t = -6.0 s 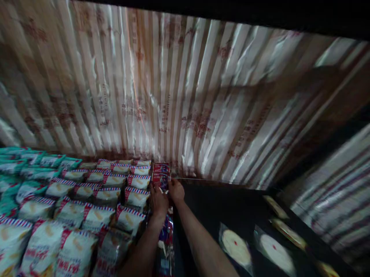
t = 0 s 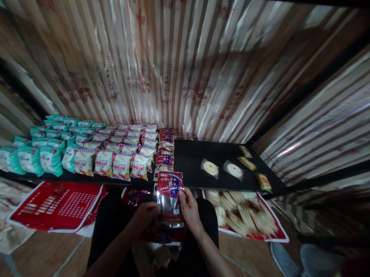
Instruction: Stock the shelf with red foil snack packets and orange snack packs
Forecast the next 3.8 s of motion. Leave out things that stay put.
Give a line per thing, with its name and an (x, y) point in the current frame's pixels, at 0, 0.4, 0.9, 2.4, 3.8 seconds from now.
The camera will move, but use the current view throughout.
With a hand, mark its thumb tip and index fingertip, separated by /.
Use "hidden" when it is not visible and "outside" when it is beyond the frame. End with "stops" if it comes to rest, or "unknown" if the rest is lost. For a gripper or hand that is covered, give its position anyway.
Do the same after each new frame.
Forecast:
red foil snack packet: (171, 195) (176, 176) (173, 158) (167, 148) (167, 145)
left hand: (161, 208)/(160, 214) (167, 183)/(168, 189) (167, 165)/(164, 159) (167, 168)/(166, 161) (167, 165)/(167, 163)
right hand: (180, 191)/(177, 194) (184, 171)/(183, 170) (178, 153)/(180, 152) (168, 148)/(169, 143) (161, 150)/(160, 146)

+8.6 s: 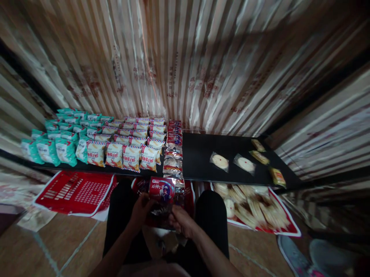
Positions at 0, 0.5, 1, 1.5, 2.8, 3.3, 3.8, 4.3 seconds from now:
red foil snack packet: (161, 198) (172, 192) (186, 180) (181, 158) (174, 157) (174, 156) stops
left hand: (154, 200)/(150, 202) (163, 195)/(158, 200) (179, 191)/(177, 182) (175, 168)/(172, 158) (169, 168)/(169, 163) (171, 168)/(170, 164) (171, 171)/(170, 165) (170, 179)/(174, 175)

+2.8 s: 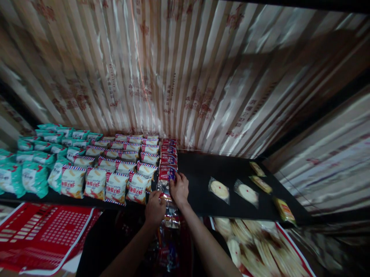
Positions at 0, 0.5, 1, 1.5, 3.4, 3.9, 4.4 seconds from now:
red foil snack packet: hidden hidden hidden hidden hidden (141, 232) (132, 241)
left hand: (161, 199)/(161, 192) (162, 200)/(161, 193) (162, 204)/(161, 195) (161, 217)/(166, 211) unknown
right hand: (173, 180)/(175, 173) (162, 182)/(167, 172) (163, 182)/(168, 173) (173, 205)/(173, 194) unknown

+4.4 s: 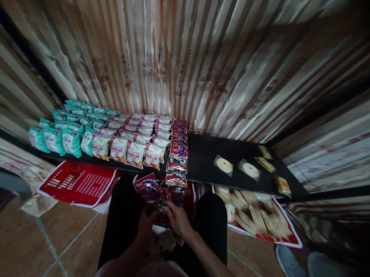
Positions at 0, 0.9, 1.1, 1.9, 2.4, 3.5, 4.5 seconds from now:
red foil snack packet: (150, 192) (196, 189) (194, 183) (177, 169) (187, 166) (178, 165) (177, 172)
red foil snack packet with beige picture: hidden hidden hidden hidden (176, 154) (196, 158) (179, 151)
left hand: (158, 211)/(154, 207) (192, 203)/(189, 191) (187, 197)/(185, 187) (170, 179)/(168, 173) (174, 173)/(175, 170) (183, 188)/(181, 176) (179, 192)/(181, 182)
right hand: (166, 207)/(160, 206) (203, 196)/(201, 195) (201, 188)/(198, 188) (184, 171)/(187, 167) (195, 166)/(194, 164) (203, 160)/(203, 162) (186, 155)/(189, 149)

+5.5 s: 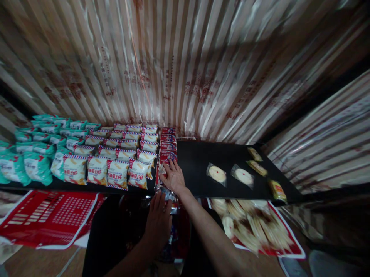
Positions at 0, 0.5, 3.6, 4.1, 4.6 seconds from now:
red foil snack packet: hidden hidden (144, 221) (138, 233) (162, 219)
left hand: (168, 214)/(172, 202) (166, 215)/(171, 202) (140, 226)/(125, 216) (135, 238)/(132, 224) (163, 248)/(171, 241)

